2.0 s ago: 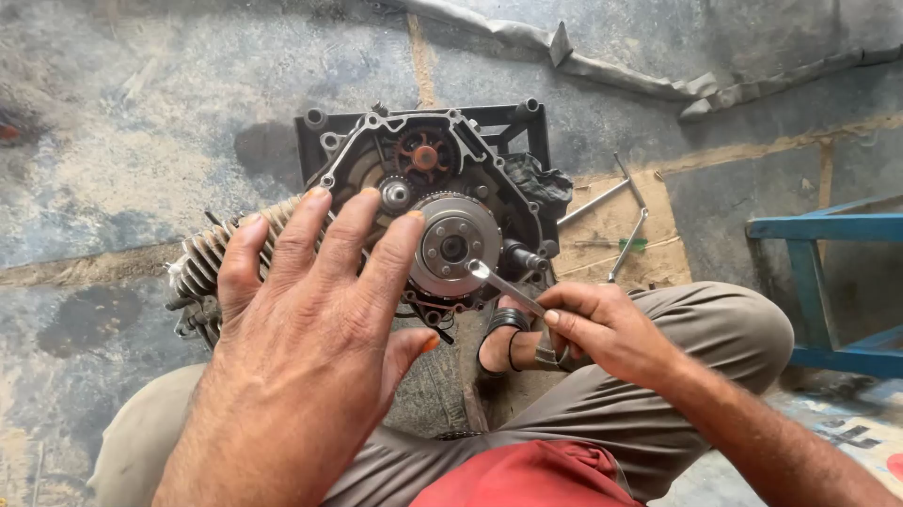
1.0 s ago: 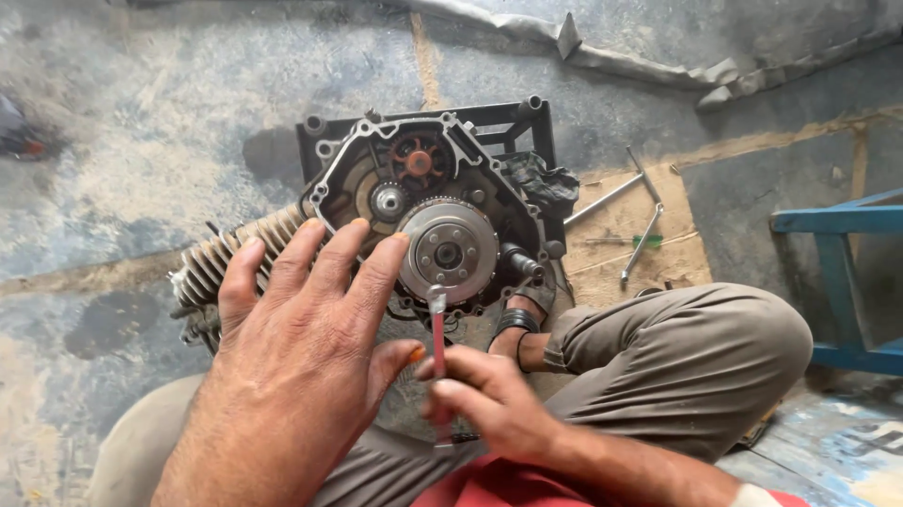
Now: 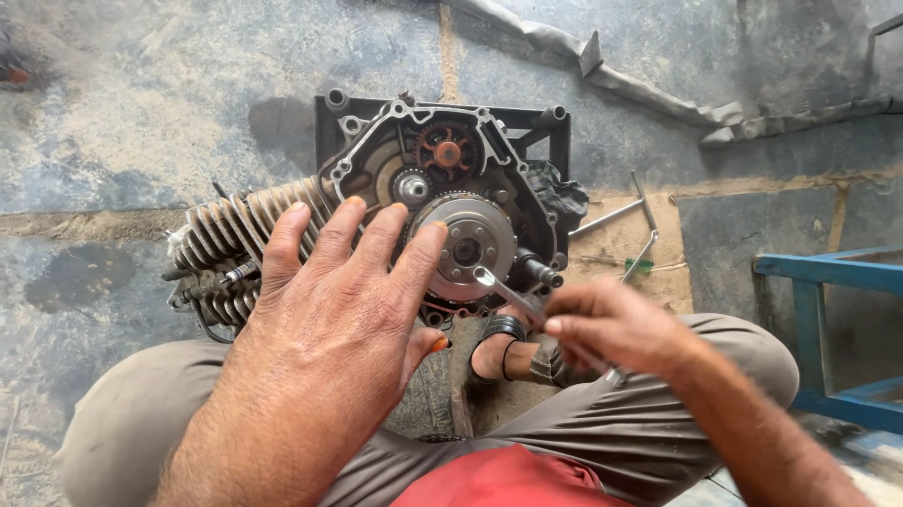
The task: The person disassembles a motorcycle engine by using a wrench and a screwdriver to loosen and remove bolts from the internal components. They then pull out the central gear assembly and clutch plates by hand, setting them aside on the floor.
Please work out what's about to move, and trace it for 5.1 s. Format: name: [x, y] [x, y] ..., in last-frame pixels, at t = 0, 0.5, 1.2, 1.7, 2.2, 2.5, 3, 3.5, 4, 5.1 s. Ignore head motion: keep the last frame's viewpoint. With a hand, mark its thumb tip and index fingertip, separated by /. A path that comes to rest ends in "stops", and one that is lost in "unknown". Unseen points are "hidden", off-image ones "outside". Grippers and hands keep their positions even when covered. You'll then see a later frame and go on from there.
silver ring wrench: [547, 324] [425, 319] [537, 354] [408, 368] [480, 398] [585, 372] [541, 373] [482, 382] [389, 247] [460, 427]
left hand: [433, 341]/[429, 224] [440, 342]/[440, 230] [439, 366]/[438, 244] [437, 359]/[450, 246] [444, 317]/[444, 246] [474, 275]/[459, 226] [488, 276]/[473, 235] [493, 282]/[487, 242] [512, 308]/[499, 288] [468, 267]/[475, 263]
right hand: [550, 323]/[544, 333] [395, 357]/[380, 320] [538, 361]/[531, 368] [414, 365]/[394, 370] [478, 402]/[462, 414] [579, 365]/[553, 364] [543, 376]/[520, 365] [483, 395]/[459, 406] [420, 255]/[362, 213] [451, 465]/[446, 460]

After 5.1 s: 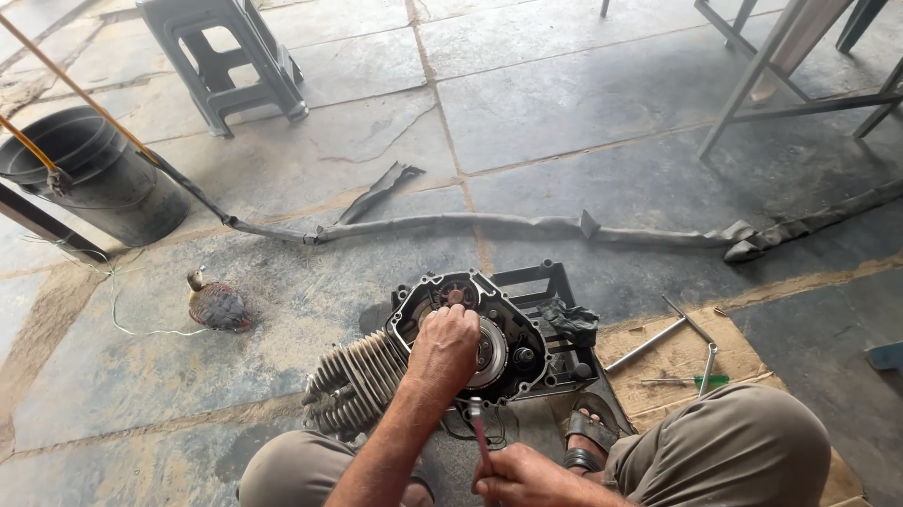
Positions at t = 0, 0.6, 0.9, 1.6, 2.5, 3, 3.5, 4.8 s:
silver ring wrench: [485, 456] [485, 481] [489, 482] [508, 454] [538, 385] [540, 369] [529, 383] [412, 440]
left hand: [460, 334]/[464, 332] [486, 350]/[476, 348] [477, 349]/[478, 336] [474, 353]/[469, 342] [477, 352]/[469, 350] [477, 350]/[470, 350] [453, 325]/[443, 303] [456, 345]/[458, 299]
right hand: [481, 484]/[483, 490] [513, 493]/[495, 485] [519, 493]/[505, 487] [530, 462]/[518, 465] [568, 405]/[535, 377] [582, 402]/[548, 362] [570, 404]/[541, 380] [410, 413]/[395, 431]

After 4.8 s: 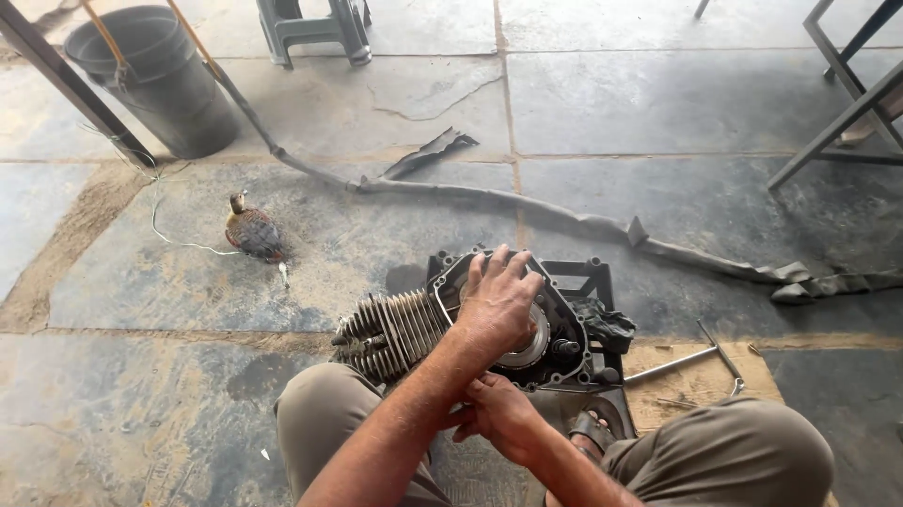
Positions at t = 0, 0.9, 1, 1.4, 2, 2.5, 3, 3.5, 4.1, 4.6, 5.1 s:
silver ring wrench: [461, 400] [591, 392] [591, 394] [584, 384] [450, 343] [563, 400] [582, 378] [437, 353] [551, 385] [573, 367] [420, 353]
left hand: [521, 321]/[533, 279] [536, 322]/[524, 280] [533, 322]/[523, 279] [531, 341]/[525, 286] [523, 334]/[535, 291] [532, 341]/[533, 284] [531, 340]/[526, 296] [529, 344]/[530, 292] [519, 329]/[505, 274] [520, 326]/[502, 268] [526, 328]/[514, 266]
right hand: [465, 374]/[446, 388] [604, 398]/[576, 389] [601, 401]/[573, 391] [601, 392]/[579, 380] [464, 339]/[439, 339] [562, 409]/[550, 417] [590, 389]/[578, 379] [455, 347]/[439, 352] [554, 396]/[540, 395] [583, 374]/[569, 368] [434, 337]/[428, 336]

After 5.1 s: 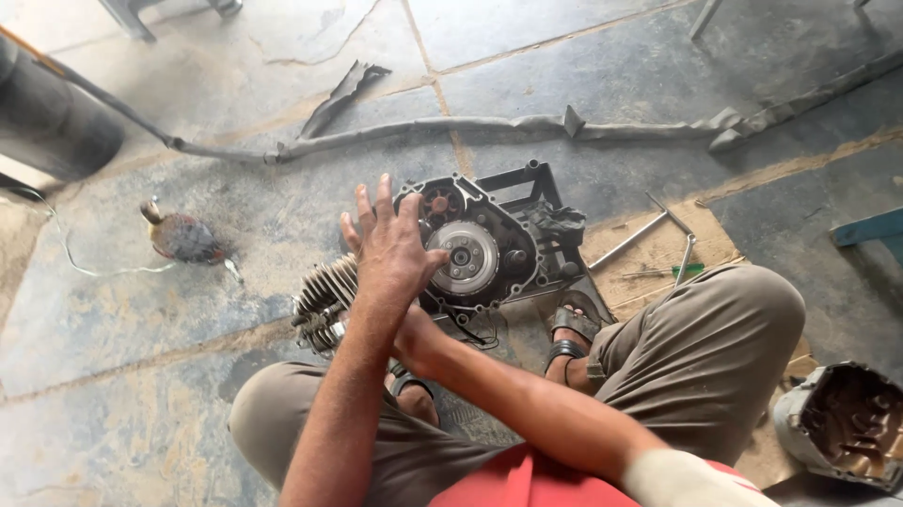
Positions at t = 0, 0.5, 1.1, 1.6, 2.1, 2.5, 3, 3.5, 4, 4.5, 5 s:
silver ring wrench: [350, 323] [456, 310] [445, 318] [426, 315] [514, 278] [419, 318] [478, 321] [502, 299] [365, 302] [529, 295] [534, 279]
left hand: [448, 262]/[417, 203] [458, 248]/[416, 195] [456, 252]/[422, 197] [448, 248]/[415, 197] [446, 256]/[414, 206] [453, 264]/[423, 209] [452, 254]/[418, 196] [451, 263]/[423, 209] [452, 257]/[432, 188] [471, 264]/[444, 205] [469, 260]/[447, 214]
right hand: [358, 303]/[355, 303] [449, 329]/[439, 337] [437, 338]/[430, 345] [415, 332]/[409, 336] [530, 282]/[513, 277] [404, 327]/[393, 333] [479, 338]/[464, 336] [518, 311]/[515, 318] [374, 285]/[362, 285] [537, 303]/[522, 308] [544, 280]/[534, 290]

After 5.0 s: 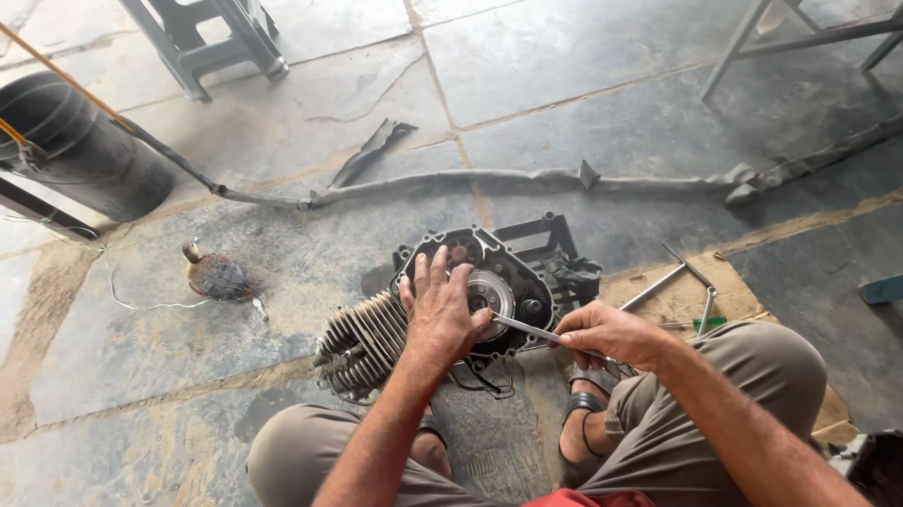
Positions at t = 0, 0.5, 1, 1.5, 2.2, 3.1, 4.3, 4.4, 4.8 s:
silver ring wrench: [550, 337] [445, 388] [495, 388] [554, 334] [472, 365] [405, 337] [448, 363] [438, 374] [511, 344]
left hand: [487, 317]/[467, 271] [492, 321]/[475, 262] [491, 318]/[465, 266] [485, 305]/[466, 262] [488, 301]/[466, 256] [486, 294]/[470, 255] [449, 290]/[443, 263] [451, 293]/[447, 261] [464, 294]/[453, 266]
right hand: [560, 338]/[550, 347] [421, 371]/[416, 380] [491, 400]/[481, 406] [562, 340]/[557, 344] [463, 381]/[452, 381] [425, 312]/[403, 325] [446, 369]/[437, 376] [435, 370]/[427, 378] [519, 352]/[507, 358]

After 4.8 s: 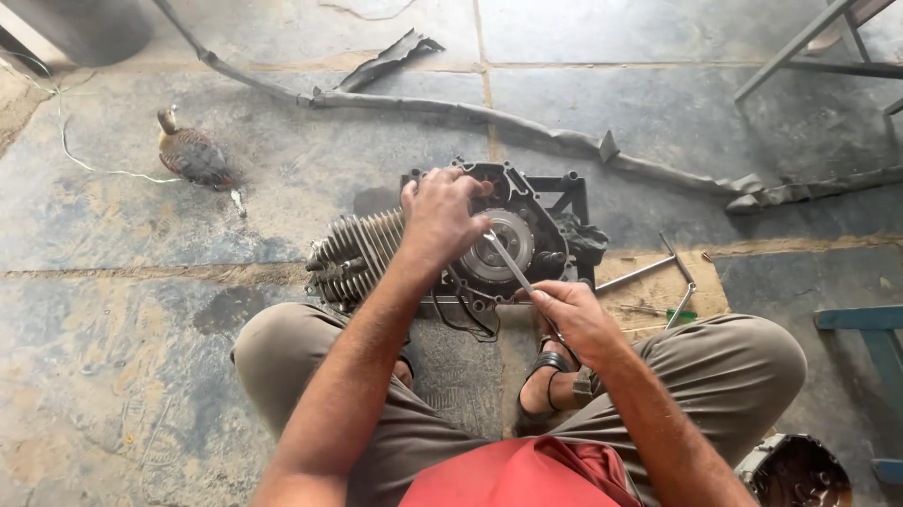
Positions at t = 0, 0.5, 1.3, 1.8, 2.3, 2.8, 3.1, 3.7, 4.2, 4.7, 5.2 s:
silver ring wrench: [525, 284] [533, 270] [451, 300] [548, 268] [387, 259] [528, 298] [532, 286] [541, 282] [400, 254] [536, 296] [488, 316]
left hand: [491, 224]/[484, 193] [480, 226]/[467, 194] [484, 228]/[471, 192] [474, 241]/[469, 187] [459, 236]/[463, 183] [478, 245]/[471, 185] [476, 247]/[455, 183] [480, 250]/[459, 185] [482, 249]/[479, 184] [486, 251]/[478, 181] [499, 253]/[495, 184]
right hand: [532, 293]/[516, 297] [544, 276]/[538, 284] [442, 316]/[433, 320] [561, 271]/[556, 278] [394, 247]/[380, 244] [530, 313]/[515, 310] [549, 297]/[538, 294] [555, 295]/[546, 301] [423, 242]/[406, 234] [544, 306]/[530, 309] [486, 315]/[477, 323]

